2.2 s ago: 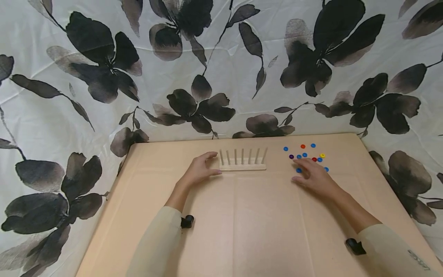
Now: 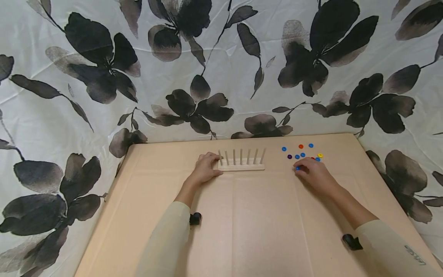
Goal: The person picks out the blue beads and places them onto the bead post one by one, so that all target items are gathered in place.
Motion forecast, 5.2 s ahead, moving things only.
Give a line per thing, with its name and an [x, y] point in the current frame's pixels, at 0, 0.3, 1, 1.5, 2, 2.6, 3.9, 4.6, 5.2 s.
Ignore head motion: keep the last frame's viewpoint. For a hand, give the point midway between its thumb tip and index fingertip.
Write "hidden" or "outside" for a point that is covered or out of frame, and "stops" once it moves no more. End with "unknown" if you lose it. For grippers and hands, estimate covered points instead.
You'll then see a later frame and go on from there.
blue bead: [297, 168] [296, 166] [280, 151] [264, 143] [249, 141] [229, 143] [219, 151] [219, 152] [222, 163]
right hand: [295, 170] [294, 168] [278, 152] [261, 145] [245, 144] [225, 146] [215, 154] [217, 154] [223, 147]

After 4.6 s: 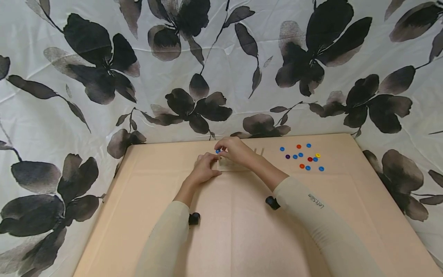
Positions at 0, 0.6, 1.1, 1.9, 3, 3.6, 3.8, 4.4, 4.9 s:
blue bead: [218, 151] [221, 161] stops
blue bead: [308, 168] [308, 168] [308, 168] [308, 168] [308, 168] [307, 163] [307, 162] [307, 160] [308, 158]
right hand: [216, 153] [222, 145] [241, 142] [289, 148] [304, 164] stops

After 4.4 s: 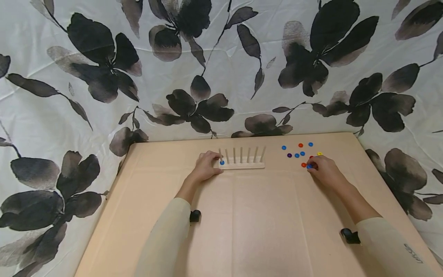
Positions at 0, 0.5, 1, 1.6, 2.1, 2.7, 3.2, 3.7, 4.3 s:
blue bead: [309, 166] [310, 165] [309, 160] [295, 149] [277, 141] [252, 141] [238, 143] [225, 147] [219, 149]
right hand: [308, 169] [309, 168] [309, 161] [294, 150] [276, 142] [250, 143] [236, 144] [224, 148] [217, 150]

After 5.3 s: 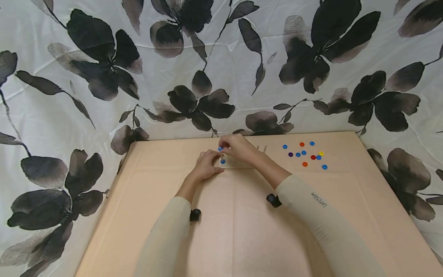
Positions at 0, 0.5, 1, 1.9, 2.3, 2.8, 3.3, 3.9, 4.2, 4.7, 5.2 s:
blue bead: [220, 148] [220, 147] [222, 161] stops
blue bead: [325, 167] [325, 167] [325, 167] [325, 167] [325, 167] [325, 167] [325, 167] [325, 167] [325, 168] [319, 164] [300, 149]
right hand: [219, 150] [218, 148] [221, 146] [263, 149] [293, 152] [314, 160] [321, 166] [324, 171] [325, 171] [317, 167] [300, 152]

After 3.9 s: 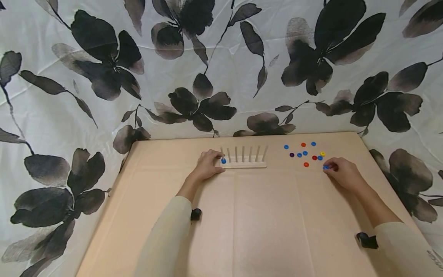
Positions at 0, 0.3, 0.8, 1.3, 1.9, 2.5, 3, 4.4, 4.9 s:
blue bead: [326, 167] [326, 168] [319, 164] [301, 149] [271, 139] [242, 139] [226, 143] [220, 151] [221, 150]
right hand: [325, 170] [325, 170] [318, 166] [300, 152] [269, 142] [240, 140] [224, 145] [218, 152] [219, 151]

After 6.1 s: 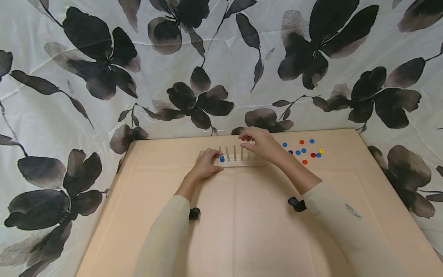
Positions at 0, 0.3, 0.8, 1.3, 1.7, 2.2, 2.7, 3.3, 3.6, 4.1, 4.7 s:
blue bead: [298, 152] [298, 152] [298, 152] [298, 152] [298, 152] [298, 152] [298, 148] [291, 142] [279, 141] [262, 136] [243, 133]
right hand: [239, 143] [255, 141] [284, 139] [295, 145] [296, 152] [297, 153] [297, 150] [290, 144] [277, 142] [260, 138] [240, 136]

